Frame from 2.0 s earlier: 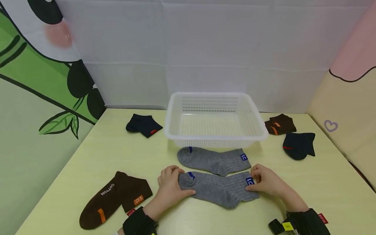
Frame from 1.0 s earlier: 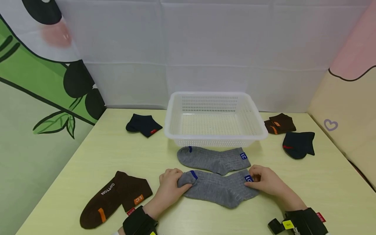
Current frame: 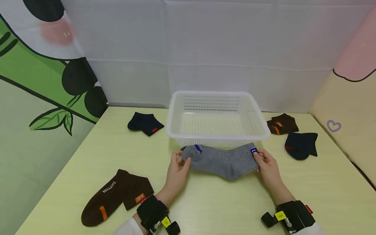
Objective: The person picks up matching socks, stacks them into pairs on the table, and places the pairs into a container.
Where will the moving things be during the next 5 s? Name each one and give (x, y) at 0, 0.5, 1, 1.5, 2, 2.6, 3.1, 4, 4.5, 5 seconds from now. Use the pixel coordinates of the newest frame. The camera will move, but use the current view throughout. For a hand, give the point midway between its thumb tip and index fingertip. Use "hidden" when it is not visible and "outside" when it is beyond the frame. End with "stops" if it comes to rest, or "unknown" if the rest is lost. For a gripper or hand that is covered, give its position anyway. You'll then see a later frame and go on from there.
grey sock with blue logo: (222, 162) (220, 158) (219, 159) (217, 159) (216, 160) stops
left hand: (183, 155) (183, 151) (182, 150) (180, 149) (179, 149) (180, 154) (178, 151) (177, 150) (177, 152) (178, 155)
right hand: (248, 153) (245, 151) (241, 152) (240, 152) (239, 152) (241, 156) (239, 155) (239, 155) (240, 155) (237, 158)

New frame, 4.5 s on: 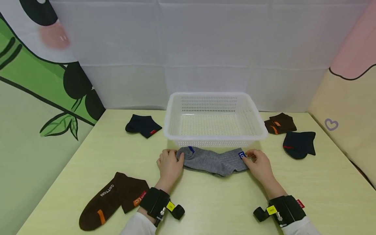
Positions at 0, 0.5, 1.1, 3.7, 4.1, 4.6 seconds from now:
grey sock with blue logo: (213, 162) (213, 163) (213, 164) (220, 145) (217, 123) hidden
left hand: (175, 154) (176, 156) (176, 152) (174, 139) (173, 121) unknown
right hand: (239, 155) (235, 158) (234, 157) (248, 136) (245, 116) unknown

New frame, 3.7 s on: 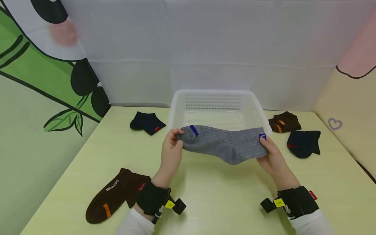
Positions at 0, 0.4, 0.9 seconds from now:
grey sock with blue logo: (223, 143) (221, 121) hidden
left hand: (177, 137) (177, 118) unknown
right hand: (252, 134) (249, 114) unknown

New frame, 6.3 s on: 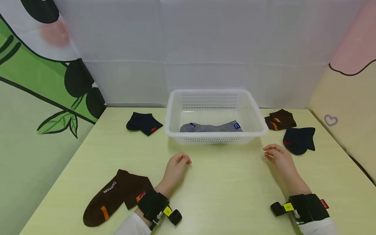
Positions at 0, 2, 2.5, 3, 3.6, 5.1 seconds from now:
navy sock with red stripe: (299, 140) (295, 144) (291, 149) (283, 153) (273, 158) (237, 166)
right hand: (259, 147) (290, 144) (285, 150) (278, 154) (267, 160) (232, 170)

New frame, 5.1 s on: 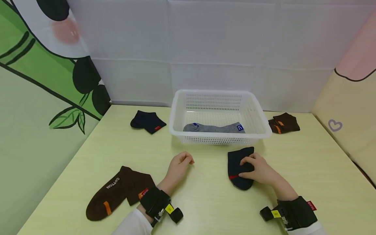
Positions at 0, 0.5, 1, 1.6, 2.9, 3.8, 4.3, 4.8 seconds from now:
navy sock with red stripe: (240, 167) (229, 167) (223, 166) (223, 165) (218, 160) (222, 157) (223, 161) (223, 161)
left hand: (188, 158) (187, 158) (188, 159) (189, 158) (202, 169) (190, 152) (187, 158) (189, 160)
right hand: (234, 171) (225, 167) (220, 164) (219, 161) (225, 161) (241, 147) (240, 153) (241, 158)

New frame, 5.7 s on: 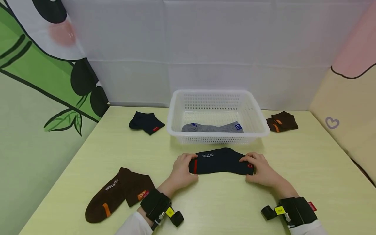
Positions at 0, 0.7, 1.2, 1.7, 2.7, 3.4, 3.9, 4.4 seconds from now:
left hand: (192, 165) (190, 156) (185, 151) (186, 155) (196, 164) (193, 166) (189, 159) (189, 160)
right hand: (237, 168) (242, 159) (244, 150) (241, 149) (236, 164) (235, 163) (242, 156) (241, 158)

